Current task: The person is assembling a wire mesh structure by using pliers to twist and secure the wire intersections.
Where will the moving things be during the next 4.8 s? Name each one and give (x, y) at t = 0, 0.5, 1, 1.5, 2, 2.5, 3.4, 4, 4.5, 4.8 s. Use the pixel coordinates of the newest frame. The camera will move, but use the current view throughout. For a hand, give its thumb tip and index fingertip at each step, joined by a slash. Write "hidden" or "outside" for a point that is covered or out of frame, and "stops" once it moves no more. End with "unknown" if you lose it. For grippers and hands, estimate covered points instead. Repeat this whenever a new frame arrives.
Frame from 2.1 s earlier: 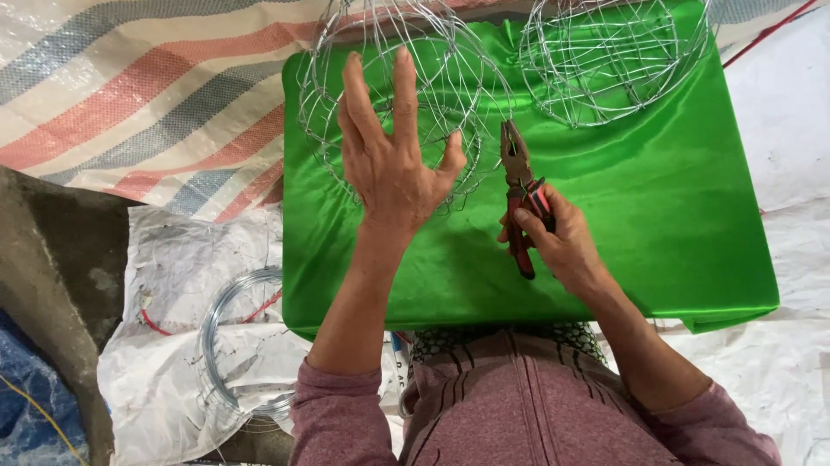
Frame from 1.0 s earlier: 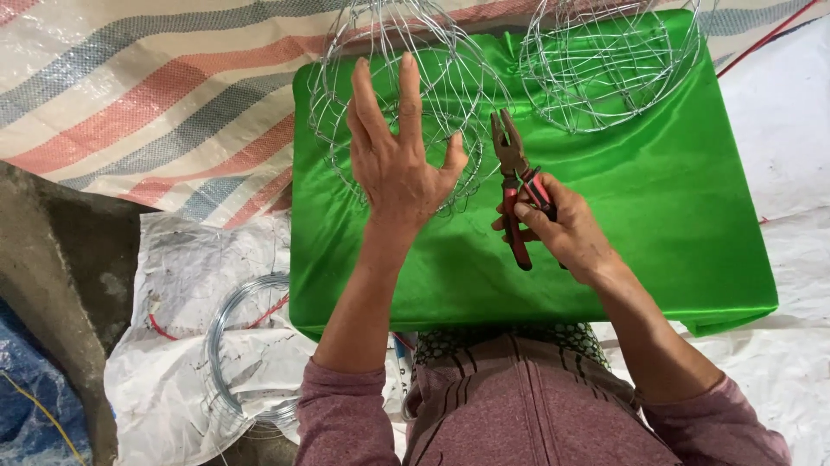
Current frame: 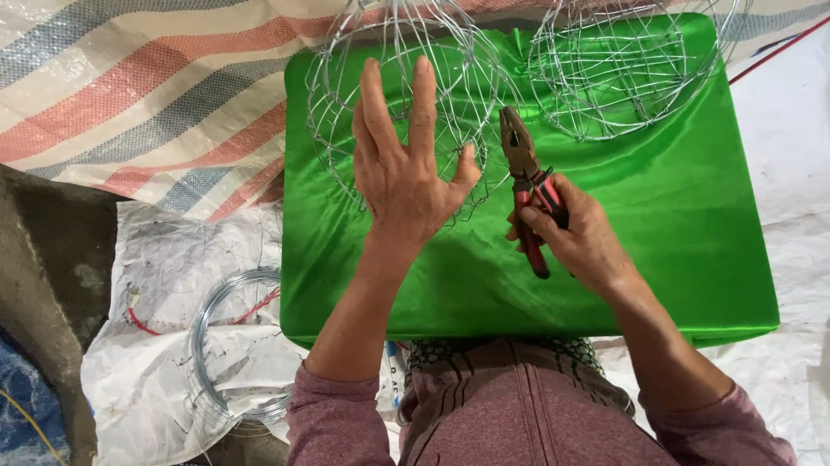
red and black pliers: (530, 184) (535, 182) (539, 184) (599, 223) (647, 232) (590, 266) (529, 261) (516, 243) (516, 239) (533, 235)
wire cage with twisted closed top: (406, 104) (405, 103) (409, 104) (422, 115) (417, 124) (453, 151) (450, 151) (459, 143) (457, 136) (459, 134)
left hand: (468, 131)/(425, 71) (467, 131)/(424, 73) (467, 132)/(425, 72) (425, 97)/(363, 63) (290, 68)/(272, 46) (366, 65)/(382, 58) (453, 185)/(395, 124) (454, 189)/(396, 127) (456, 185)/(401, 124) (455, 181)/(400, 122)
right hand: (524, 211)/(525, 205) (531, 205)/(532, 204) (538, 207)/(539, 210) (595, 249)/(586, 244) (635, 259)/(628, 250) (590, 301)/(580, 293) (544, 301)/(519, 288) (528, 282)/(508, 272) (529, 275)/(506, 265) (542, 270)/(520, 264)

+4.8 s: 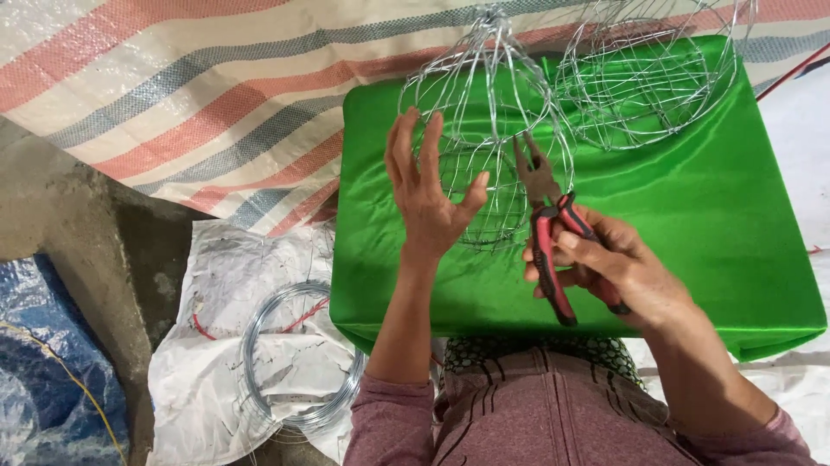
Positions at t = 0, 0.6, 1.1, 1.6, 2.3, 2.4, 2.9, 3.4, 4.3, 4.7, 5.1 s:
red and black pliers: (551, 211) (546, 183) (547, 173) (551, 171) (585, 178) (582, 190) (610, 181) (605, 154) (585, 166) stops
wire cage with twisted closed top: (486, 129) (492, 131) (495, 128) (493, 130) (482, 129) (482, 127) (486, 133) (477, 135) (468, 142) stops
left hand: (484, 170)/(438, 120) (484, 172)/(438, 121) (487, 168)/(442, 119) (488, 169)/(444, 120) (487, 171)/(440, 118) (487, 171)/(439, 116) (499, 159)/(471, 134) (505, 153)/(475, 143) (514, 154)/(473, 143) stops
right hand: (559, 240)/(541, 239) (570, 209)/(540, 212) (570, 199)/(544, 203) (565, 209)/(553, 214) (611, 215)/(586, 201) (598, 223)/(589, 216) (639, 235)/(612, 199) (641, 212)/(636, 195) (617, 203)/(623, 167) (618, 197)/(595, 163) (598, 179)/(597, 141)

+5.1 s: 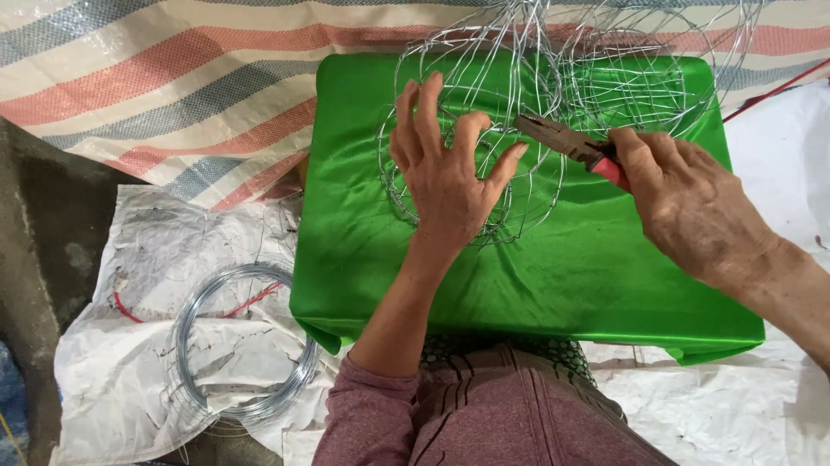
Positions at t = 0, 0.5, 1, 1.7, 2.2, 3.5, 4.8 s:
red and black pliers: (597, 157) (605, 154) (607, 150) (593, 175) (557, 178) (548, 148) (543, 196)
wire cage with twisted closed top: (475, 122) (483, 118) (482, 114) (486, 117) (495, 118) (496, 115) (486, 120)
left hand: (522, 138)/(481, 123) (523, 138)/(480, 125) (526, 139)/(478, 126) (524, 144)/(481, 131) (516, 151)/(481, 130) (524, 143)/(478, 128) (498, 146)/(478, 135)
right hand: (609, 178)/(611, 138) (611, 169)/(626, 144) (606, 166)/(639, 130) (602, 218)/(584, 206) (573, 224)/(547, 206) (559, 178)/(536, 173) (561, 230)/(540, 226)

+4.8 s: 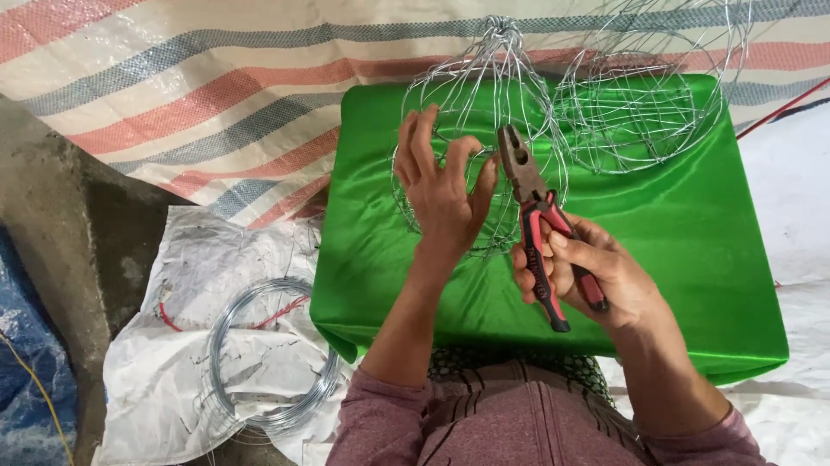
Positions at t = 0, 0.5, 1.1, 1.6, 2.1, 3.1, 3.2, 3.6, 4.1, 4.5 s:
red and black pliers: (536, 207) (533, 226) (524, 227) (519, 217) (528, 218) (549, 211) (546, 210) (538, 200) (528, 173) (517, 176)
left hand: (493, 162)/(477, 152) (492, 165)/(479, 150) (477, 160)/(478, 148) (483, 157)/(481, 147) (478, 158)/(481, 152) (496, 142)/(477, 152) (495, 140)/(477, 152) stops
right hand: (553, 239)/(535, 236) (546, 258)/(528, 257) (532, 257)/(524, 260) (520, 245)/(516, 249) (538, 246)/(524, 247) (552, 244)/(546, 246) (550, 241)/(544, 244) (541, 230)/(536, 234) (533, 204)/(525, 208) (514, 206)/(510, 206)

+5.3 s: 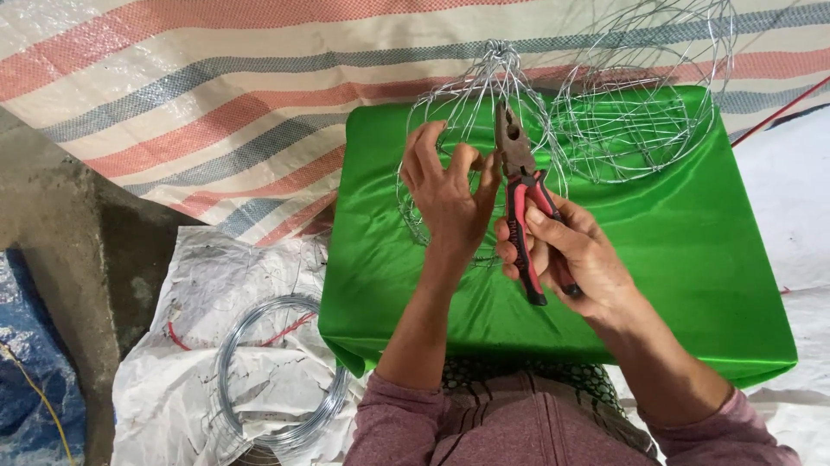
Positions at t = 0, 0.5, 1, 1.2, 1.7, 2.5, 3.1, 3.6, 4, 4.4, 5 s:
red and black pliers: (523, 183) (522, 185) (555, 207) (536, 220) (527, 211) (528, 221) (534, 218) (567, 225) (627, 212) (655, 219) (615, 235)
wire cage with twisted closed top: (482, 153) (481, 154) (478, 152) (483, 152) (483, 153) (485, 151) (485, 152) (482, 155) (495, 154) (485, 150) (507, 175)
left hand: (492, 155)/(475, 167) (489, 155)/(472, 170) (493, 159)/(474, 168) (491, 161)/(474, 168) (490, 163)/(474, 169) (492, 169)/(477, 166) (496, 163)/(480, 164) (488, 164)/(478, 168) (514, 158)/(474, 158) (468, 154)/(449, 164) (465, 160)/(462, 165)
right hand: (526, 209)/(523, 212) (532, 214)/(520, 208) (564, 240)/(555, 239) (549, 251)/(538, 251) (537, 238)/(527, 240) (535, 247)/(526, 253) (537, 243)/(536, 251) (574, 258)/(560, 258) (619, 242)/(612, 240) (645, 250)/(639, 245) (613, 264)/(608, 263)

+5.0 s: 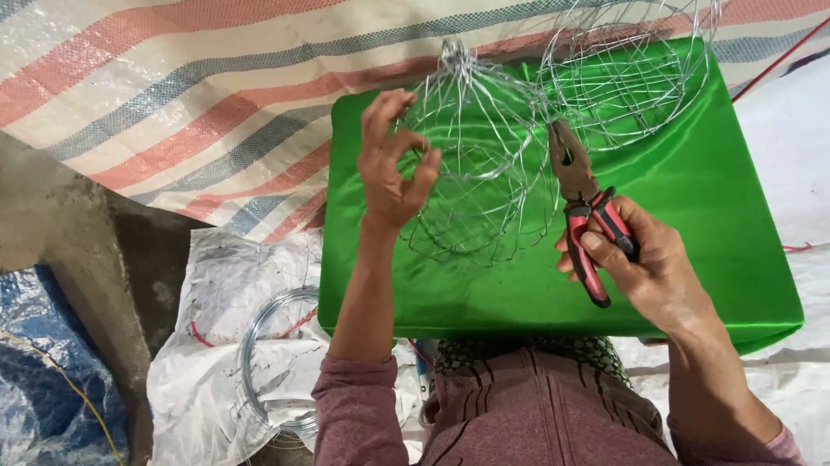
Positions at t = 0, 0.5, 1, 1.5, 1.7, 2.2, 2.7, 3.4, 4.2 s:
red and black pliers: (586, 208) (578, 214) (575, 216) (561, 203) (557, 203) (551, 197) (560, 192) (553, 191) (558, 207)
wire cage with twisted closed top: (475, 155) (475, 147) (472, 144) (464, 143) stops
left hand: (429, 144)/(429, 149) (452, 139)/(424, 115) (488, 115)/(460, 99) (453, 119)/(473, 93) (473, 117)/(446, 83) (467, 109)/(452, 69) (455, 106)/(454, 66) (443, 109)/(448, 67) (448, 107)/(456, 66)
right hand: (584, 239)/(581, 238) (579, 247)/(575, 242) (582, 252)/(571, 243) (569, 238)/(558, 230) (565, 238)/(552, 228) (555, 228)/(545, 223) (566, 221)/(560, 219) (557, 221)/(551, 217) (566, 240)/(558, 234)

